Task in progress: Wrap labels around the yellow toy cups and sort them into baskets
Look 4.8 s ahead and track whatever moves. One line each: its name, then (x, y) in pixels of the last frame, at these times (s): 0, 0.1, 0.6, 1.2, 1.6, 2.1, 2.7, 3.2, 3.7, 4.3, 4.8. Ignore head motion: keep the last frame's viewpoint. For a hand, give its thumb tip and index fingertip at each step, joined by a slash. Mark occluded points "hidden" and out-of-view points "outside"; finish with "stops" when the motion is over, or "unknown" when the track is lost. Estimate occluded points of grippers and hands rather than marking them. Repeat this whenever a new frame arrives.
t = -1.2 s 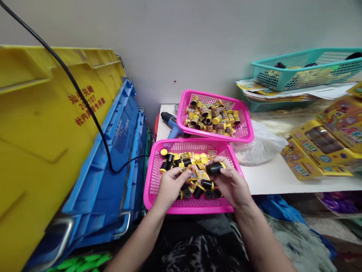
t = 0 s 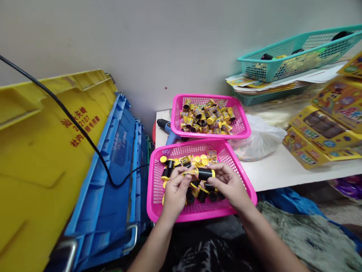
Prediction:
black toy cup with yellow lid: (206, 174) (203, 177) (201, 185) (197, 186) (199, 187) (196, 191) (198, 163) hidden hidden hidden hidden
yellow printed label sleeve: (192, 173) (190, 175) (187, 183) (191, 185) (195, 187) (185, 197) (169, 193) (169, 190) (178, 186) (185, 190) (190, 193)
black toy cup with yellow lid: hidden hidden hidden hidden hidden hidden hidden (191, 169) (190, 180) (190, 189) (194, 192)
left hand: (189, 174)/(195, 183) (189, 173)/(195, 174) (199, 192)/(193, 176) (204, 196)/(199, 180) (209, 196)/(203, 179) (188, 192)/(186, 186) (176, 189)/(175, 184) (173, 184)/(171, 179) (180, 185)/(181, 176) (198, 196)/(192, 182) (203, 197)/(198, 183)
right hand: (206, 180)/(207, 171) (204, 183)/(205, 173) (203, 193)/(203, 181) (206, 181)/(193, 179) (207, 183)/(199, 179) (201, 198)/(200, 184) (197, 164)/(195, 164) (192, 174)/(189, 170) (191, 186)/(190, 175) (195, 185)/(186, 183) (199, 188)/(194, 185)

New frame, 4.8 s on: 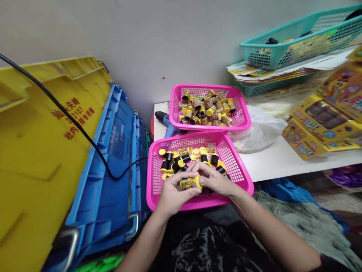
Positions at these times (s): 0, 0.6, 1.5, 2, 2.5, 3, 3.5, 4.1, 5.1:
yellow printed label sleeve: (188, 184) (186, 179) (194, 187) (191, 178) (182, 180) (174, 181) (183, 195) (187, 193) (161, 184)
black toy cup with yellow lid: (192, 183) (192, 180) (197, 187) (193, 178) (186, 179) (178, 180) (186, 195) (190, 191) hidden
left hand: (201, 188)/(196, 175) (195, 182)/(193, 172) (203, 194)/(202, 179) (201, 183)/(198, 171) (187, 184)/(186, 172) (182, 191)/(180, 175) (194, 202)/(193, 188) (184, 193)/(187, 185) (170, 181)/(167, 174)
right hand: (197, 179)/(192, 177) (198, 180)/(189, 169) (208, 187)/(194, 168) (203, 175)/(191, 164) (189, 187)/(190, 171) (194, 179)/(185, 163) (193, 194)/(183, 181) (193, 197)/(187, 183) (194, 159)/(190, 154)

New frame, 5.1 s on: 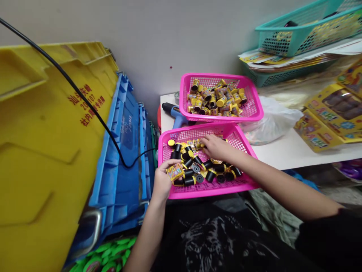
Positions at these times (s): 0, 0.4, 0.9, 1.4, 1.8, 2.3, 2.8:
black toy cup with yellow lid: hidden hidden (228, 159) (236, 168) (225, 166) (225, 163) (222, 151)
yellow printed label sleeve: hidden hidden hidden (211, 162) (208, 162) (211, 157) (201, 161)
left hand: (184, 169)/(180, 162) (179, 156)/(181, 140) (203, 160)/(205, 162) (198, 164)/(206, 164) (199, 160)/(199, 151) (211, 159)/(205, 146) (197, 158)/(197, 156)
right hand: (204, 149)/(200, 145) (208, 168)/(203, 163) (228, 154)/(221, 151) (230, 151)/(220, 162) (212, 160)/(218, 172) (213, 157)/(218, 167) (224, 155)/(221, 145)

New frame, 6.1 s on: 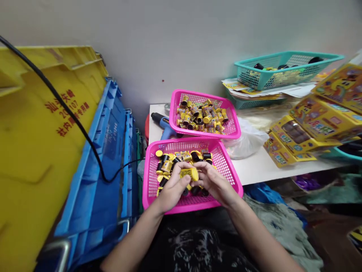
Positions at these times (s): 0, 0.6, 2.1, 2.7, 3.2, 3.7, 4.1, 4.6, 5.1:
black toy cup with yellow lid: (191, 175) (186, 147) hidden hidden hidden hidden hidden hidden hidden
yellow printed label sleeve: (186, 174) (184, 147) hidden hidden hidden hidden hidden hidden hidden
black toy cup with yellow lid: hidden hidden (234, 178) (233, 167) (237, 179) (217, 185) (212, 186) (206, 175) (199, 184)
yellow printed label sleeve: hidden hidden hidden hidden (193, 164) (200, 183) (198, 179) (191, 175) (192, 184)
left hand: (189, 177)/(191, 171) (192, 147)/(191, 145) (191, 161)/(199, 157) (202, 164)/(203, 164) (198, 160)/(197, 160) (194, 177)/(193, 179) (198, 181)/(196, 172) (186, 174)/(189, 170) (201, 188)/(196, 177)
right hand: (206, 171)/(194, 168) (204, 136)/(202, 137) (237, 180)/(231, 173) (233, 169)/(231, 159) (241, 179)/(237, 173) (206, 181)/(209, 186) (200, 181)/(206, 191) (210, 178)/(208, 170) (211, 177)/(198, 166)

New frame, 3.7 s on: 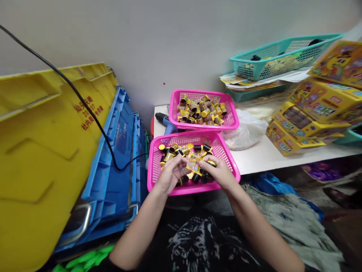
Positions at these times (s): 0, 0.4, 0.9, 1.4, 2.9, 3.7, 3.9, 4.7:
black toy cup with yellow lid: (209, 165) (205, 167) (199, 157) (193, 165) (190, 188) hidden hidden hidden
yellow printed label sleeve: (193, 163) (192, 161) (187, 159) (187, 165) (187, 187) hidden hidden hidden
black toy cup with yellow lid: hidden hidden hidden hidden hidden (222, 150) (227, 146) (236, 146)
left hand: (186, 157)/(187, 161) (192, 162)/(191, 156) (182, 157)/(185, 156) (194, 168)/(191, 160) (197, 197)/(197, 187) (226, 123)/(227, 127) (232, 136)/(237, 138) unknown
right hand: (199, 162)/(202, 167) (194, 163)/(200, 172) (202, 159)/(201, 153) (202, 157)/(193, 151) (195, 198)/(188, 179) (221, 155)/(216, 148) (224, 154)/(226, 136) (231, 149)/(231, 139)

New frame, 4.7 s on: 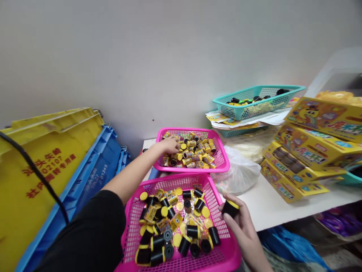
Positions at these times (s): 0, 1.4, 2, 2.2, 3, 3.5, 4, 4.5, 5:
black toy cup with yellow lid: (230, 209) outside (195, 233) (185, 240) (182, 235) (176, 249) (182, 267) outside outside
yellow printed label sleeve: hidden hidden (176, 225) (167, 230) (168, 234) (167, 249) (175, 267) outside outside
right hand: (225, 214)/(224, 198) (224, 271)/(212, 267) (182, 223)/(184, 230) (173, 232)/(176, 240) (185, 241)/(183, 226) (184, 237)/(174, 226) (187, 261)/(182, 248) outside/(181, 262) outside/(183, 265)

